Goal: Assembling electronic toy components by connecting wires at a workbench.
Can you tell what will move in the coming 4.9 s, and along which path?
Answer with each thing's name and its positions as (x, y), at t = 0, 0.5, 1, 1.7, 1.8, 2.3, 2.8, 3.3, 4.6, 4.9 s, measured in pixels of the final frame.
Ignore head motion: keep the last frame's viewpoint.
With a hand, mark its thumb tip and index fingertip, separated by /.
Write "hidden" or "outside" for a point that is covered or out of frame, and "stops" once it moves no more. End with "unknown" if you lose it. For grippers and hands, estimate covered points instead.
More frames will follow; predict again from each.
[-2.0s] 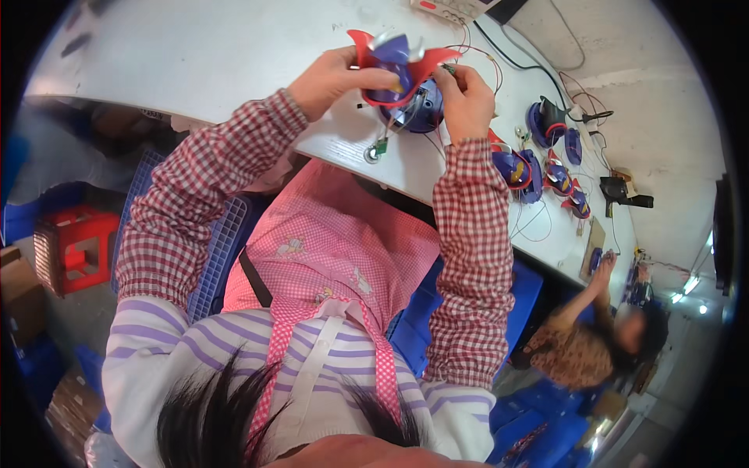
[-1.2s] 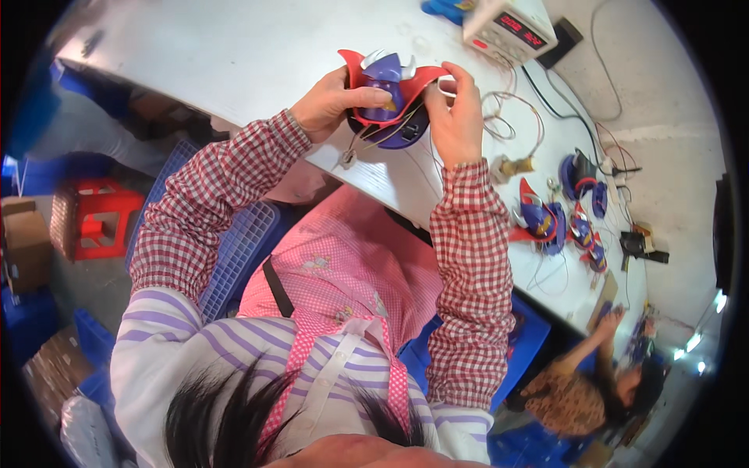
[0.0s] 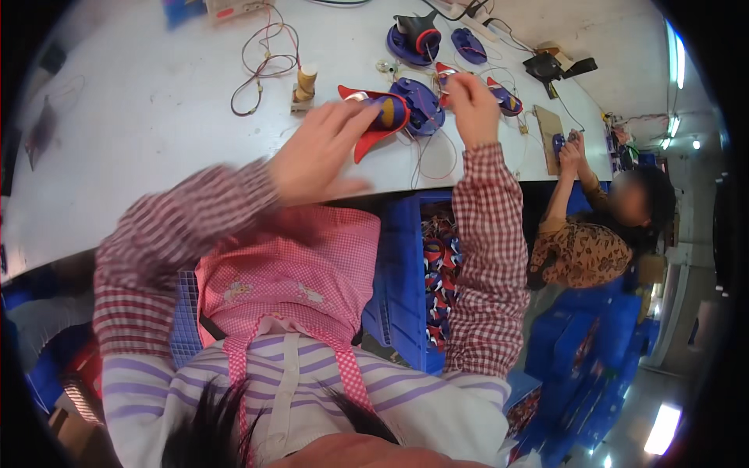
purple horned toy head with red collar: (382, 115) (351, 156) (326, 191) (156, 205) (100, 195) (133, 114) stops
round purple toy base: (418, 106) (389, 104) (367, 110) (442, 133) (418, 134) (270, 133) (247, 130) (254, 128) (250, 136) (250, 136)
wired test probe with wooden handle: (304, 90) (304, 90) (304, 90) (304, 90) (304, 90) (304, 90) (304, 90) (315, 75) (256, 124) (246, 128)
left hand: (369, 175)/(378, 109) (353, 183)/(351, 132) (326, 219)/(323, 168) (161, 232)/(149, 171) (100, 220)/(89, 171) (115, 135)/(137, 97) (145, 110)/(158, 85) (235, 116)/(231, 105) (223, 102)/(226, 94) (116, 151)/(121, 139)
right hand: (448, 86)/(448, 79) (405, 98)/(416, 76) (358, 119)/(387, 93) (443, 108)/(449, 102) (413, 114)/(425, 104) (244, 151)/(251, 137) (282, 138)/(290, 114) (308, 70)/(319, 57) (253, 125)/(255, 113) (257, 200)/(253, 182)

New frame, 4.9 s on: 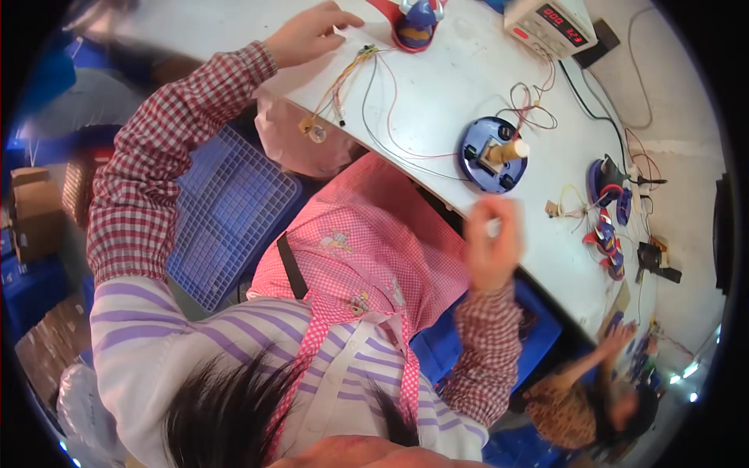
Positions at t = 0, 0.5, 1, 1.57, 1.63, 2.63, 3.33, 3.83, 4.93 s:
small wired circuit board with speaker: (312, 130) (312, 130) (321, 146) (336, 155) (336, 156) (349, 163) (352, 166) stops
left hand: (353, 32)/(364, 27) (367, 48)/(375, 45) (376, 55)/(385, 49) (328, 123)/(337, 109) (328, 143)/(337, 130) (328, 153)/(346, 143) (339, 155)/(355, 148) stops
right hand: (466, 212)/(478, 198) (319, 175)/(331, 152) (320, 157)/(319, 149) (335, 159)/(326, 150) (335, 160)/(326, 152) unknown

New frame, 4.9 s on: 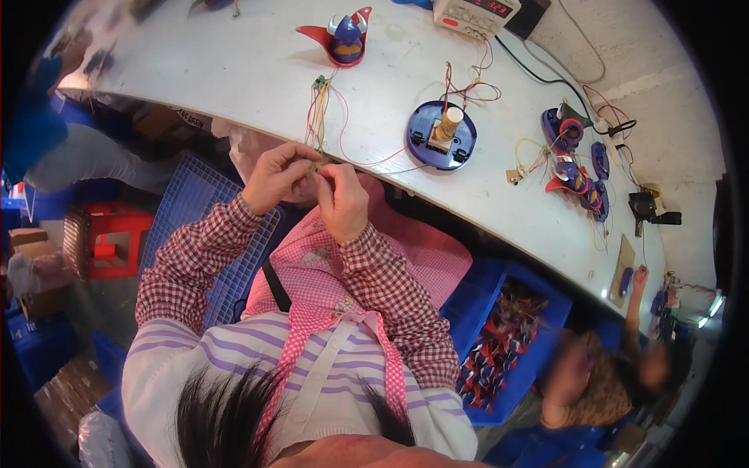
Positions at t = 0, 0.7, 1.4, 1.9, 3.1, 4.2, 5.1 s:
purple horned toy head with red collar: (345, 41) (345, 41) (345, 41) (345, 41) (345, 26) (178, 42) outside
round purple toy base: (441, 136) (441, 136) (441, 136) (445, 137) (450, 132) (189, 48) hidden
wired test probe with wooden handle: (447, 128) (447, 128) (447, 128) (455, 132) (510, 129) stops
left hand: (306, 164)/(317, 158) (307, 164)/(318, 159) (309, 163)/(314, 150) (443, 167)/(444, 108) (356, 51)/(346, 44) (183, 36)/(183, 38) (489, 142)/(509, 122)
right hand: (320, 183)/(324, 173) (319, 177)/(322, 165) (334, 185)/(341, 170) (439, 130)/(451, 123) (344, 91)/(351, 82) (378, 131)/(405, 57) (549, 360)/(595, 333)

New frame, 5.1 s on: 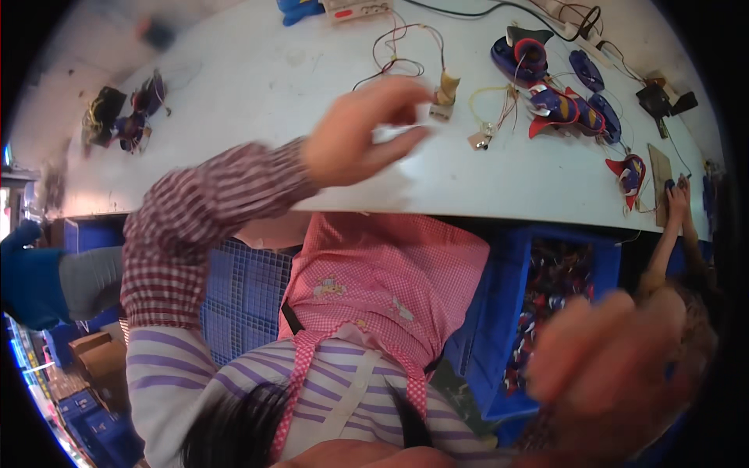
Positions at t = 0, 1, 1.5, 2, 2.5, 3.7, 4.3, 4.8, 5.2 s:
purple horned toy head with red collar: (528, 54) (521, 63) (493, 125) (259, 125) (337, 165) (208, 160) (265, 75) (257, 90) (257, 90)
round purple toy base: (511, 61) (521, 64) (536, 49) (581, 92) (567, 82) (391, 136) (386, 117) (386, 117) (391, 120)
wired test probe with wooden handle: (445, 97) (445, 97) (445, 97) (445, 97) (445, 97) (445, 97) (445, 97) (426, 88) (395, 106)
purple horned toy head with red collar: (551, 108) (551, 108) (551, 108) (537, 140) (538, 150) (508, 124) stops
left hand: (418, 128)/(428, 93) (542, 90)/(491, 52) (507, 144)/(494, 117) (271, 172)/(311, 112) (334, 196)/(341, 161) (209, 182)/(217, 151) (268, 88)/(268, 76) (337, 91)/(332, 77) (367, 106)/(363, 95)
right hand: (539, 397)/(604, 356) (526, 52)/(531, 57) (557, 45)/(563, 43) (600, 75)/(592, 67) (590, 87)/(583, 80) (405, 109)/(404, 98) (467, 91)/(493, 65) (424, 74)/(428, 69) (384, 111)/(389, 95)

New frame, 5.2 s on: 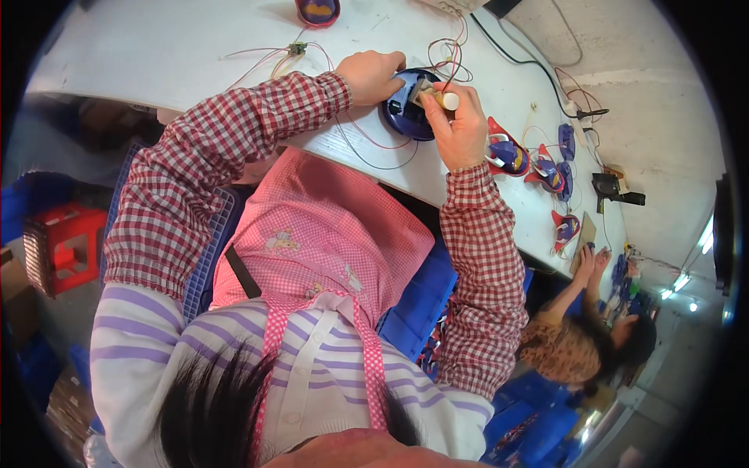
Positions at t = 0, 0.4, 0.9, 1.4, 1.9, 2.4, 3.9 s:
small wired circuit board with speaker: (271, 134) (271, 134) (271, 134) (257, 124) (296, 137) (294, 150) (292, 137)
left hand: (397, 81)/(393, 69) (393, 77)/(393, 65) (250, 118)/(253, 104) (252, 136)/(257, 119) (272, 142)/(279, 139) (295, 74)/(296, 55) (287, 149)/(289, 128)
right hand: (426, 97)/(437, 87) (415, 99)/(424, 91) (370, 143)/(378, 121) (294, 131)/(296, 113) (292, 144)/(295, 134) (300, 152)/(306, 144) (301, 139)/(301, 134)

